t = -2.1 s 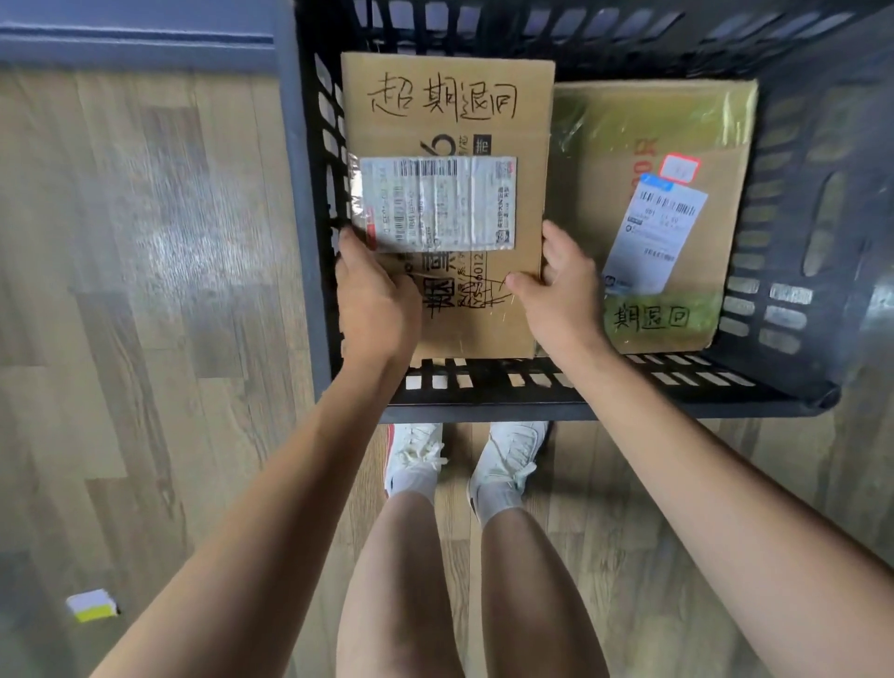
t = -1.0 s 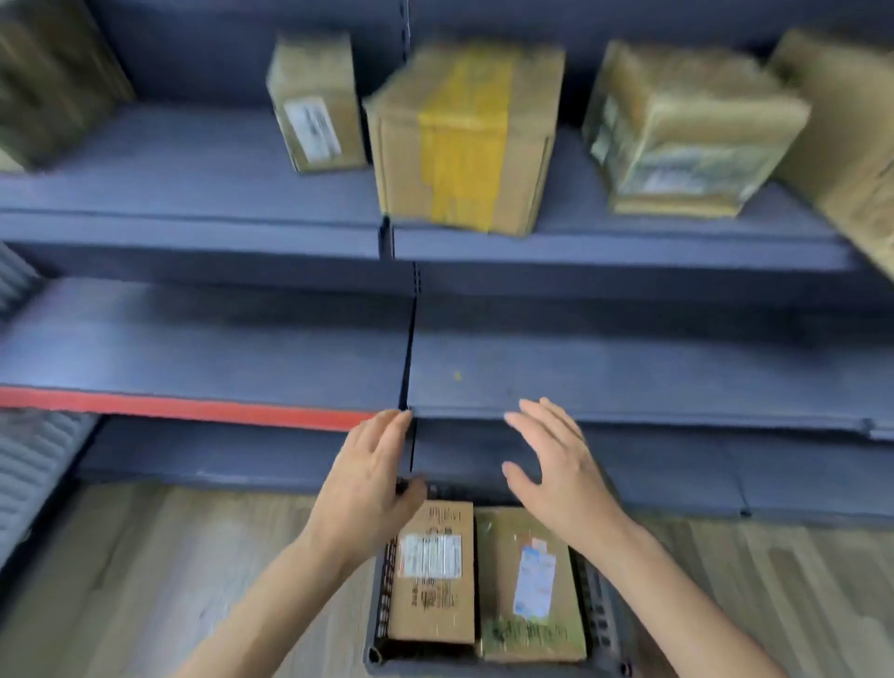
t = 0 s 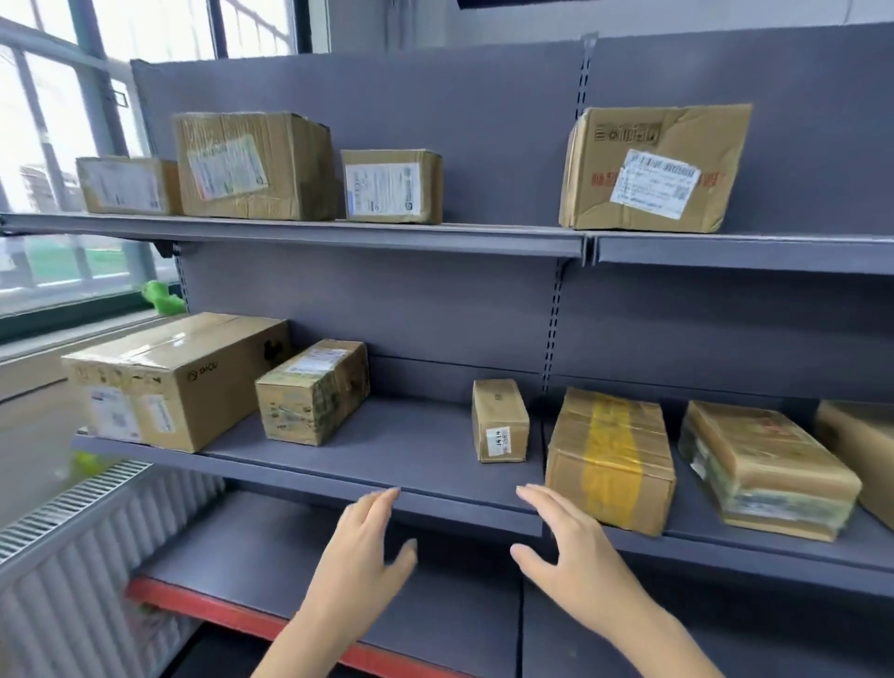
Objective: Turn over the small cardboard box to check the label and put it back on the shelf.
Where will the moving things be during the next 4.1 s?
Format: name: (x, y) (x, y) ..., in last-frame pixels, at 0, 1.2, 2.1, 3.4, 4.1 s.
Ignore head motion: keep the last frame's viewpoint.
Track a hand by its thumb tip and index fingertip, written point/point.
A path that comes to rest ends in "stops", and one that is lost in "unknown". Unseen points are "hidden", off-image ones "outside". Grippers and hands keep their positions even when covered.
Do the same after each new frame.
small narrow cardboard box: (500, 421) (484, 407) (407, 374) (390, 409) (383, 414)
left hand: (413, 527)/(398, 471) (385, 418)/(386, 388) (401, 378)/(393, 376) (355, 385)/(383, 390) (349, 406)/(369, 392)
right hand: (509, 530)/(511, 468) (462, 409)/(495, 374) (383, 404)/(405, 374) (399, 441)/(413, 380) (399, 426)/(388, 380)

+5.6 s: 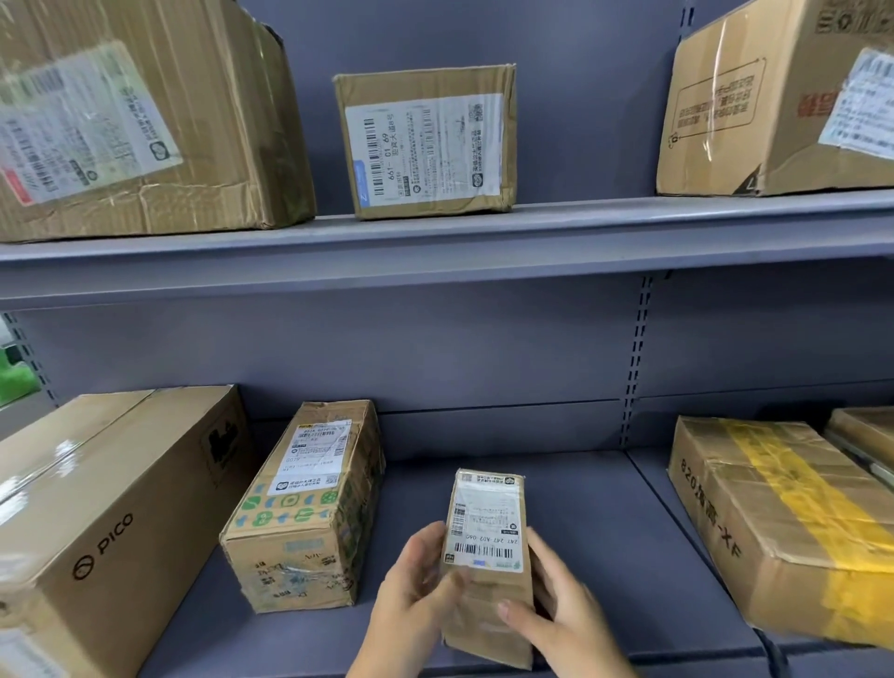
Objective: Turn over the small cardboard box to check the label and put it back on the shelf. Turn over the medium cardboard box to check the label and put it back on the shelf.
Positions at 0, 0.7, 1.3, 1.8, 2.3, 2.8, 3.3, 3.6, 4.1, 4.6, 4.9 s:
small narrow cardboard box: (487, 563) (457, 497) stops
medium cardboard box with yellow tape: (789, 528) (789, 528) (789, 528) (789, 528) (789, 528) (789, 528) (789, 528) (789, 528) (880, 532) outside outside
left hand: (473, 583)/(464, 532) (456, 595)/(425, 527) (438, 506)/(431, 449) (476, 591)/(472, 524) outside/(622, 592) outside outside outside (780, 613)/(749, 562) outside outside
right hand: (487, 629)/(507, 527) (458, 529)/(472, 453) (461, 536)/(488, 446) (504, 567)/(523, 492) (658, 676)/(691, 579) outside outside outside outside outside outside

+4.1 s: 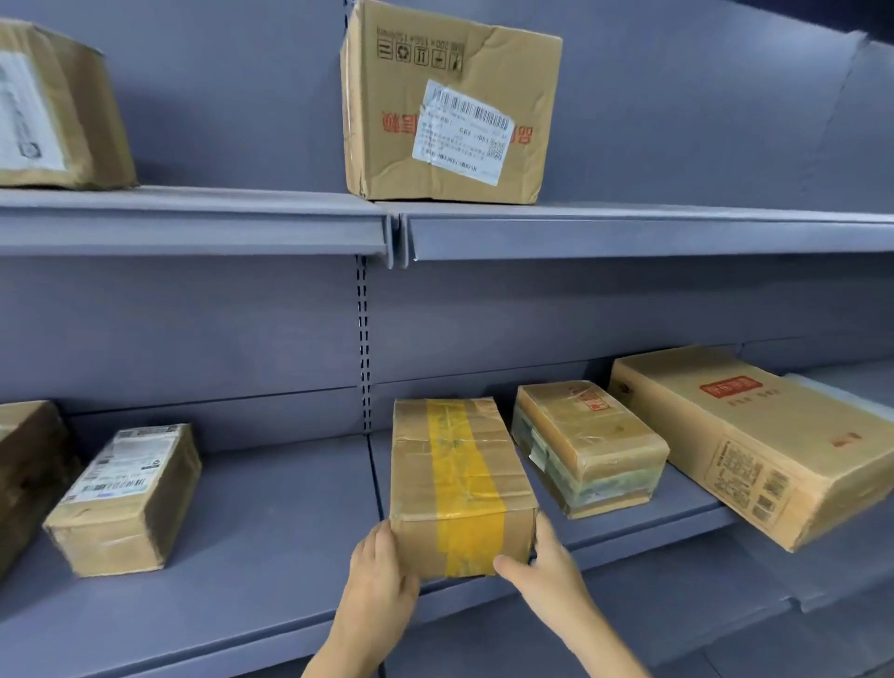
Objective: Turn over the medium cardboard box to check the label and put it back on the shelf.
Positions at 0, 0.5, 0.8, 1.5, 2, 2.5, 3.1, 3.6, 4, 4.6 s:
medium cardboard box with yellow tape: (460, 486) (532, 472) (502, 503) (457, 490) (460, 491) (445, 527) (397, 532) (352, 498) (324, 453) (328, 435)
left hand: (401, 565)/(396, 525) (574, 530)/(499, 446) (515, 500)/(461, 431) (474, 562)/(419, 513) (437, 592)/(376, 514) (380, 594)/(356, 517) (294, 579)/(302, 509) (249, 544)/(264, 465) (233, 494)/(242, 425) (245, 467)/(254, 408)
right hand: (491, 547)/(531, 497) (621, 543)/(621, 405) (560, 486)/(579, 401) (504, 516)/(514, 483) (499, 535)/(494, 525) (469, 591)/(468, 569) (485, 518)/(475, 445) (416, 537)/(419, 454) (378, 484)/(381, 420) (381, 435)/(386, 382)

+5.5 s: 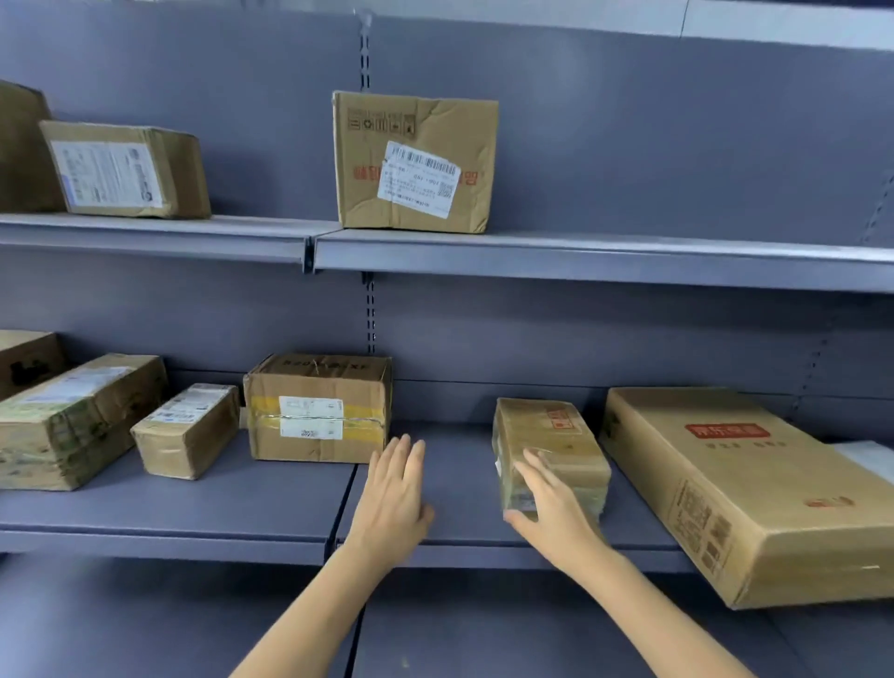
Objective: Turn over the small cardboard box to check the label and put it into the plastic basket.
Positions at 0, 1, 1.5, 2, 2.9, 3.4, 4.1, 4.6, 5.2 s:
small cardboard box with greenish tape and handwriting: (549, 456) (549, 456) (543, 463) (554, 444) (543, 484) (555, 480) (485, 519) outside outside
left hand: (413, 538)/(411, 467) (503, 499)/(489, 440) (529, 497)/(513, 481) (562, 395)/(551, 374) (507, 547)/(464, 547) (536, 541)/(533, 546) (464, 542)/(410, 481) outside/(339, 666) outside
right hand: (502, 501)/(512, 445) (586, 519)/(623, 454) (584, 516)/(600, 472) (608, 413)/(616, 374) (563, 471)/(576, 394) (592, 473)/(616, 410) (539, 537)/(542, 507) outside/(486, 652) outside

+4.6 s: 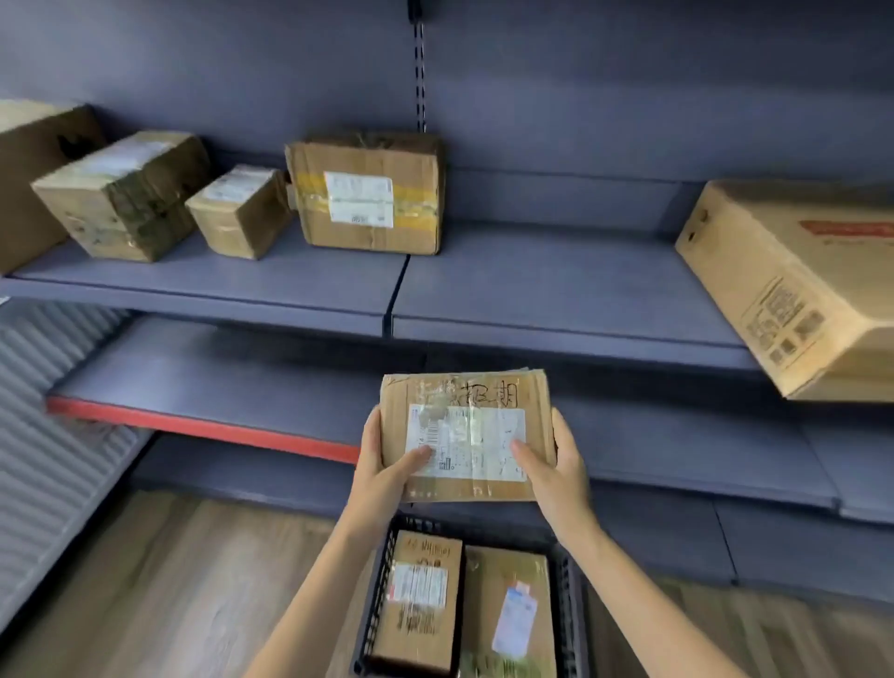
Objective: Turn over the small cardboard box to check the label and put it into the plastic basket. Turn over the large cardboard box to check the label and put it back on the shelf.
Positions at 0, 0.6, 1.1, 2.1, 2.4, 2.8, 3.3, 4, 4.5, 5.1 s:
small cardboard box with greenish tape and handwriting: (467, 435) (513, 524) (507, 656) (512, 575) (512, 572) (513, 568) (519, 543) hidden hidden hidden
left hand: (428, 450)/(402, 401) (472, 526)/(458, 483) (479, 654)/(457, 623) (490, 577)/(485, 572) (490, 574)/(479, 562) (486, 574)/(479, 557) (500, 523)/(485, 489) (563, 348)/(558, 314) (638, 251)/(666, 183) outside
right hand: (505, 442)/(532, 406) (554, 542)/(577, 508) (544, 662)/(558, 640) (541, 578)/(537, 570) (544, 575)/(539, 571) (539, 584)/(548, 562) (541, 529)/(552, 500) (653, 372)/(675, 312) (767, 254)/(827, 163) outside

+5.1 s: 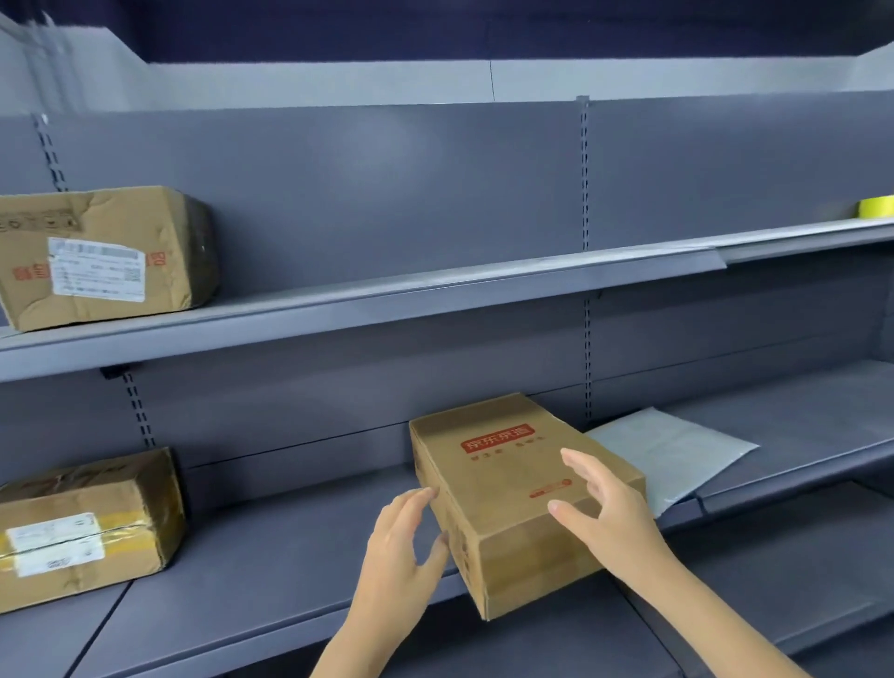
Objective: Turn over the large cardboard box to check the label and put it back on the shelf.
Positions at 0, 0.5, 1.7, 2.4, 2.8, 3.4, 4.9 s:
large cardboard box with red logo: (520, 500) (535, 495) (469, 532) (471, 544) (449, 545) (428, 497) (370, 507)
left hand: (443, 526)/(439, 478) (460, 486)/(454, 452) (418, 546)/(378, 520) (437, 542)/(409, 506) (475, 554)/(397, 513) (481, 478)/(392, 455) (434, 524)/(308, 482)
right hand: (547, 501)/(554, 444) (612, 448)/(620, 419) (535, 540)/(556, 501) (562, 532)/(538, 557) (545, 537)/(531, 542) (494, 536)/(513, 463) (464, 631)/(438, 528)

